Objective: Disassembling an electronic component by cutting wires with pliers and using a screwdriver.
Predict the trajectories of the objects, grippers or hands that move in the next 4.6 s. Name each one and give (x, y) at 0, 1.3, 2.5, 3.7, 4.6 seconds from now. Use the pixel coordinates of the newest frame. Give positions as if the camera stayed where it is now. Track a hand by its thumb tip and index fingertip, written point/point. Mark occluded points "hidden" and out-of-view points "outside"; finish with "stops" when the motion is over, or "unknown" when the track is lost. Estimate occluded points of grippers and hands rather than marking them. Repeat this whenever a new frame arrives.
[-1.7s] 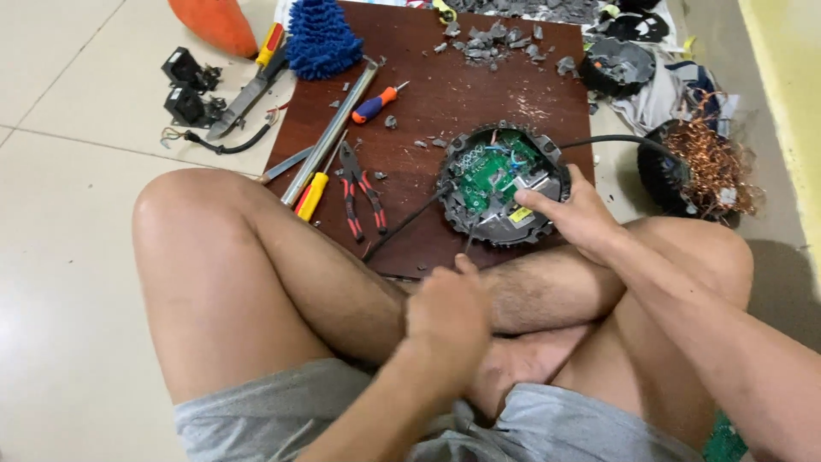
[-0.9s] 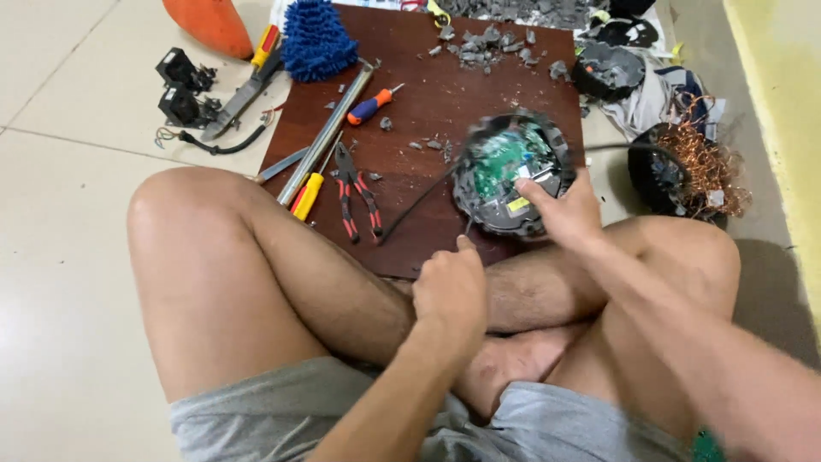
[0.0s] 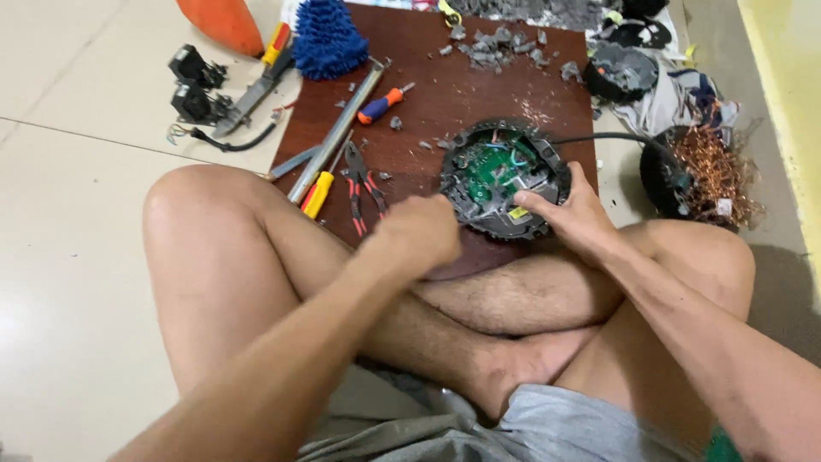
round black motor housing with green circuit board and cables: (504, 180) (504, 179) (510, 177) (516, 169) (532, 158)
long screwdriver with dark blue handle: hidden (433, 226) (454, 241) (476, 244) (409, 221)
left hand: (439, 237)/(434, 236) (424, 235)/(432, 224) (452, 258)/(453, 246) (491, 248)/(488, 230) (393, 190)/(348, 187)
right hand: (510, 195)/(549, 172) (510, 191)/(538, 178) (517, 184)/(551, 176) (529, 172)/(556, 175) (530, 173)/(576, 165)

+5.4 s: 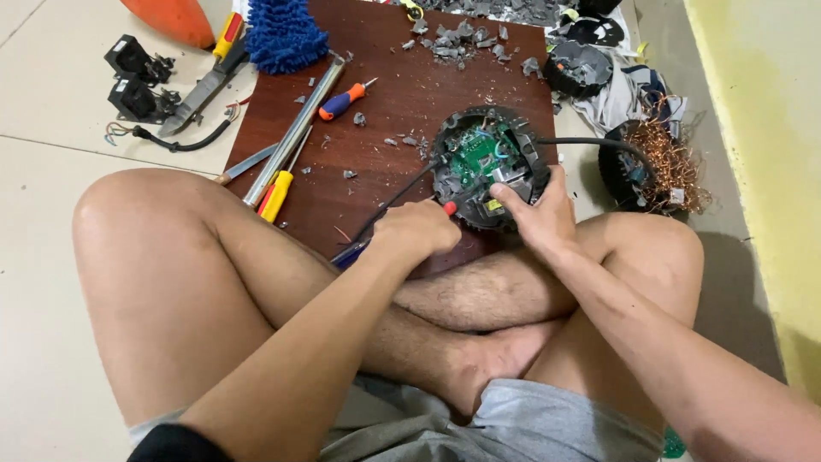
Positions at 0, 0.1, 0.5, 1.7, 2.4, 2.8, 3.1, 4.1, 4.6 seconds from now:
pliers with red and black handles: (445, 209) (452, 206) (455, 203) (429, 212) (429, 235) (416, 224) (416, 224) (413, 222) (409, 222)
left hand: (439, 230)/(426, 232) (448, 223)/(430, 226) (452, 226)/(434, 236) (430, 242)/(429, 250) (405, 237)/(409, 228) (401, 240)/(400, 229) (401, 240)/(400, 230) (404, 234)/(395, 230) (403, 235)/(393, 232)
right hand: (492, 188)/(535, 172) (492, 187)/(536, 171) (489, 189)/(534, 170) (507, 167)/(532, 168) (475, 215)/(479, 203) (522, 187)/(513, 183) (527, 175)/(521, 190) (607, 140)/(597, 142) (611, 129)/(605, 129)

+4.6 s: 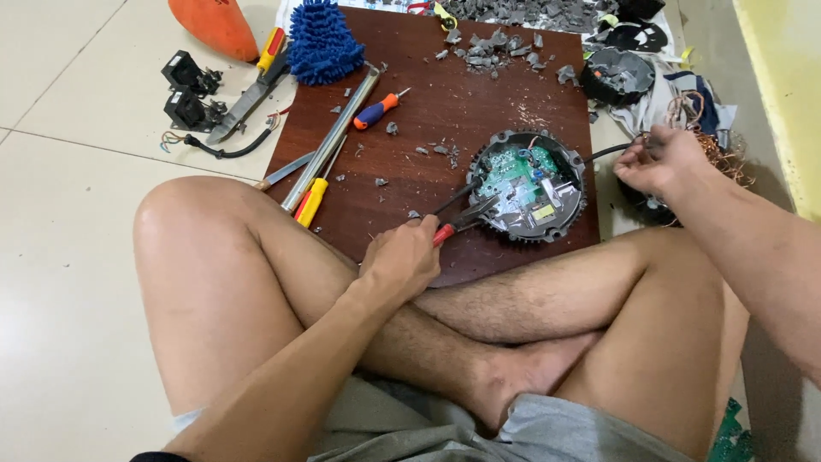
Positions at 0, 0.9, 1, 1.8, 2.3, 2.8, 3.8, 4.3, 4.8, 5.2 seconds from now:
round black motor housing with green circuit board and cables: (527, 185) (520, 185) (519, 185) (522, 190) (525, 189) (526, 187) (529, 186) (521, 191) (512, 194) (524, 183)
pliers with red and black handles: (441, 231) (442, 231) (441, 231) (447, 231) (449, 228) (448, 228) (449, 230) (446, 237) (358, 186) (352, 190)
left hand: (434, 242)/(423, 239) (432, 243)/(423, 242) (435, 242)/(423, 242) (434, 247)/(427, 244) (437, 245)/(430, 242) (438, 241)/(427, 241) (436, 245)/(428, 243) (435, 252)/(428, 246) (377, 195)/(355, 192) (395, 234)/(391, 225)
right hand: (654, 133)/(647, 132) (718, 131)/(658, 136) (717, 142)/(673, 134) (744, 129)/(719, 117) (748, 127)/(726, 114) (754, 130)/(736, 112) (609, 82)/(598, 82) (546, 180)/(554, 199) (534, 173)/(552, 188) (539, 163)/(571, 178)

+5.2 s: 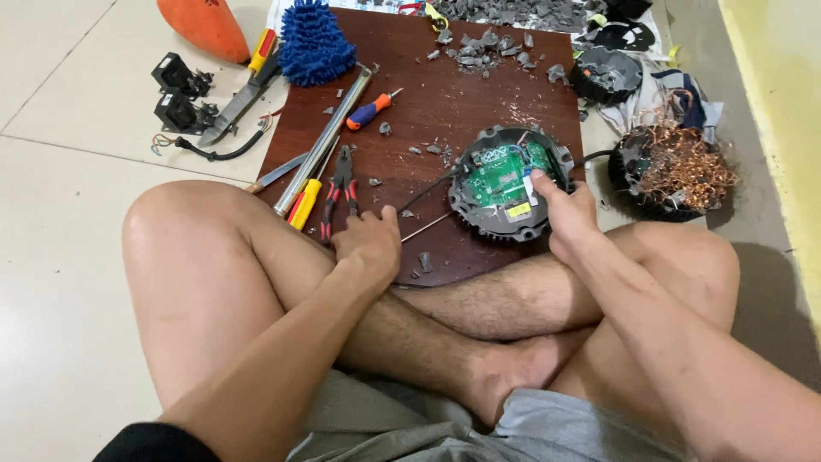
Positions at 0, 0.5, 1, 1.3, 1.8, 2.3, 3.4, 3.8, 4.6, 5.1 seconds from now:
round black motor housing with green circuit board and cables: (511, 184) (531, 172) (530, 171) (533, 173) (533, 169) (530, 172) (527, 175) (533, 169) (527, 164) (530, 159)
long screwdriver with dark blue handle: (400, 241) (408, 221) (436, 230) (445, 221) (459, 257) (464, 267) (471, 239) (484, 229) (478, 219) (456, 220)
left hand: (384, 238)/(380, 229) (395, 243)/(388, 237) (435, 236)/(443, 229) (443, 230)/(449, 226) (453, 269)/(461, 257) (455, 278)/(465, 267) (470, 266)/(467, 247) (485, 235)/(482, 232) (478, 224)/(480, 218) (482, 222)/(479, 220)
right hand: (525, 164)/(557, 178) (549, 163)/(582, 172) (544, 163)/(582, 167) (539, 167)/(580, 161) (537, 168)/(588, 169) (545, 168)/(594, 174) (518, 186)/(563, 190) (527, 187)/(572, 191) (519, 188)/(566, 182) (525, 183)/(571, 175)

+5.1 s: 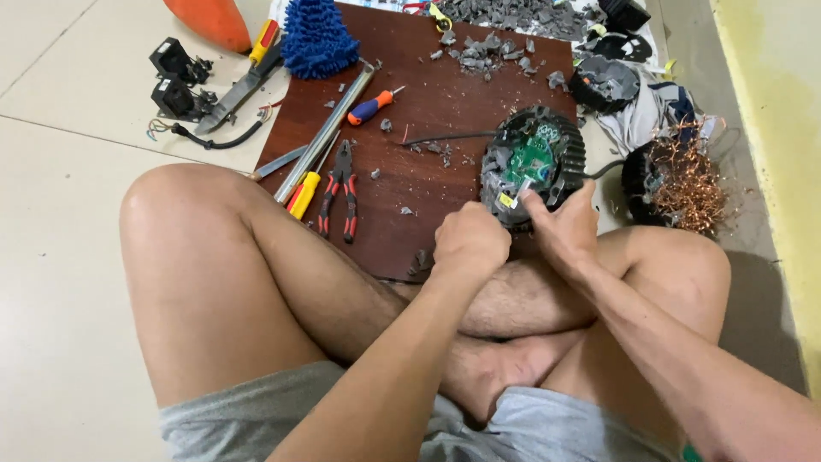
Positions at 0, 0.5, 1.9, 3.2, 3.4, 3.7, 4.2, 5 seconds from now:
round black motor housing with green circuit board and cables: (532, 168) (524, 183) (540, 169) (519, 176) (522, 185) (523, 190) (505, 192) (526, 182)
long screwdriver with dark blue handle: (457, 224) (436, 224) hidden (445, 239) (441, 243) (451, 252) (443, 258) (449, 247)
left hand: (483, 228)/(479, 225) (431, 229)/(437, 228) (462, 230)/(465, 233) (438, 251)/(449, 238) (437, 253)/(450, 241) (443, 263)/(452, 251) (443, 268)/(453, 251) (440, 260)/(450, 242)
right hand: (526, 191)/(570, 187) (524, 189)/(561, 182) (540, 180)/(577, 181) (521, 193)/(564, 171) (527, 198)/(566, 172) (527, 209)/(568, 173) (531, 180)/(549, 184) (522, 193)/(568, 175)

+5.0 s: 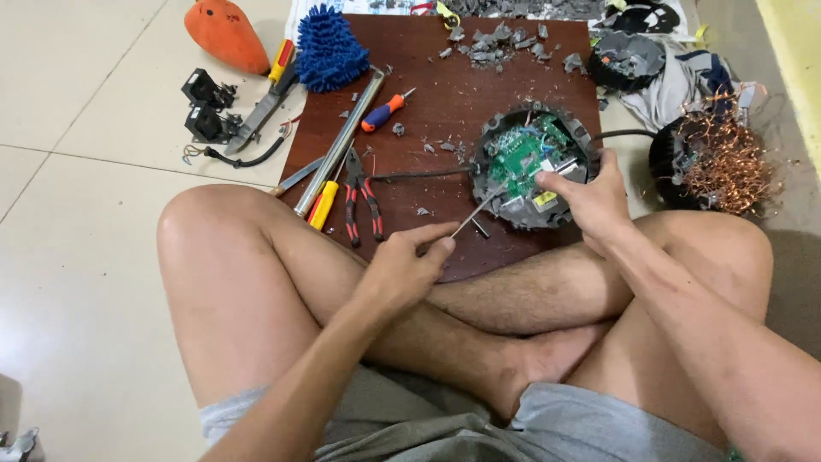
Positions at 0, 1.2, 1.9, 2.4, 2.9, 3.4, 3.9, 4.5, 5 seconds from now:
round black motor housing with green circuit board and cables: (532, 166) (522, 182) (540, 195) (528, 187) (537, 173) (525, 190) (523, 192) (527, 191) (533, 174)
long screwdriver with dark blue handle: (453, 235) (442, 237) (467, 244) (464, 251) (473, 259) (471, 261) (466, 256) hidden hidden
left hand: (445, 248)/(455, 230) (441, 248)/(446, 232) (462, 257)/(468, 244) (460, 260)/(466, 250) (463, 267)/(476, 255) (456, 272)/(473, 262) (457, 263)/(476, 253) (519, 267)/(518, 267) (536, 243)/(541, 236)
right hand: (528, 177)/(576, 155) (518, 183)/(570, 161) (646, 140)/(641, 124) (573, 130)/(575, 156) (535, 162)/(579, 145) (524, 199)/(559, 168) (537, 184)/(563, 169) (528, 171)/(551, 165) (550, 166)/(604, 164)

